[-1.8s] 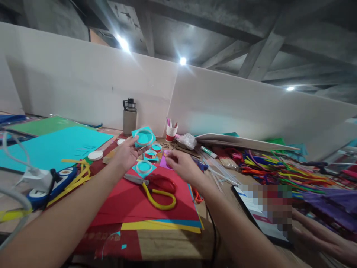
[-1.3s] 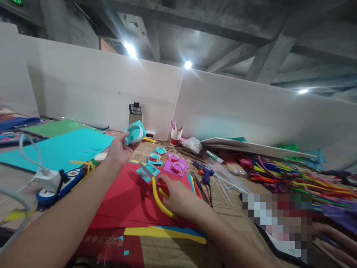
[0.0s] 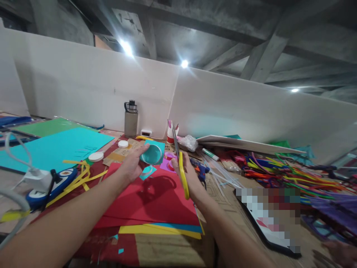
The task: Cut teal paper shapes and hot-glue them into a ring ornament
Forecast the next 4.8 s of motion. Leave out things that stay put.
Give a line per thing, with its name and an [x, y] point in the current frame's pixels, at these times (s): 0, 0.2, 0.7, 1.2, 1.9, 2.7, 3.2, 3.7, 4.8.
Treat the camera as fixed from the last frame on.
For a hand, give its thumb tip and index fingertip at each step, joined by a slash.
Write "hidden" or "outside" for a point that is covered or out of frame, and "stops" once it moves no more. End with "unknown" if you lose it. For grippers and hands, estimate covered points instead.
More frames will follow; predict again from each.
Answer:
yellow and red handled scissors: [180, 162] [178, 168] [172, 171] stops
right hand: [172, 158]/[173, 154] [169, 163]/[168, 161] [164, 169]/[164, 170] [164, 169]/[165, 171] [163, 170]/[165, 173] stops

